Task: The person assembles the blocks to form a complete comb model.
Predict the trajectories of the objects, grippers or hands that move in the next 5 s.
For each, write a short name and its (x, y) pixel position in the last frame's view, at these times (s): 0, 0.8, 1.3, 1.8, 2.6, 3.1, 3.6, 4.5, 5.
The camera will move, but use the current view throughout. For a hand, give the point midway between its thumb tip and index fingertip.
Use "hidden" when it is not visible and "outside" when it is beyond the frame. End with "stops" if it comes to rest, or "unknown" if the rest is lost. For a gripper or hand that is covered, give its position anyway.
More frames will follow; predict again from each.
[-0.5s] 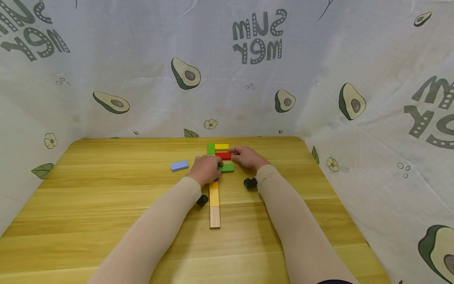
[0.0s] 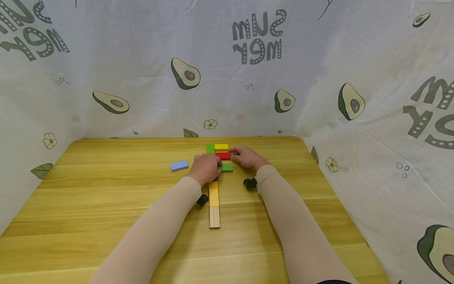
light blue wooden block: (179, 166) (179, 166) (178, 166) (179, 165) (179, 165) (189, 163) (215, 172) (227, 182) (227, 182)
left hand: (230, 169) (188, 161) (178, 167) (179, 167) (179, 167) (190, 166) (217, 175) (229, 183) (228, 183)
right hand: (237, 154) (240, 163) (240, 168) (239, 168) (239, 168) (239, 165) (240, 162) (239, 166) (239, 166)

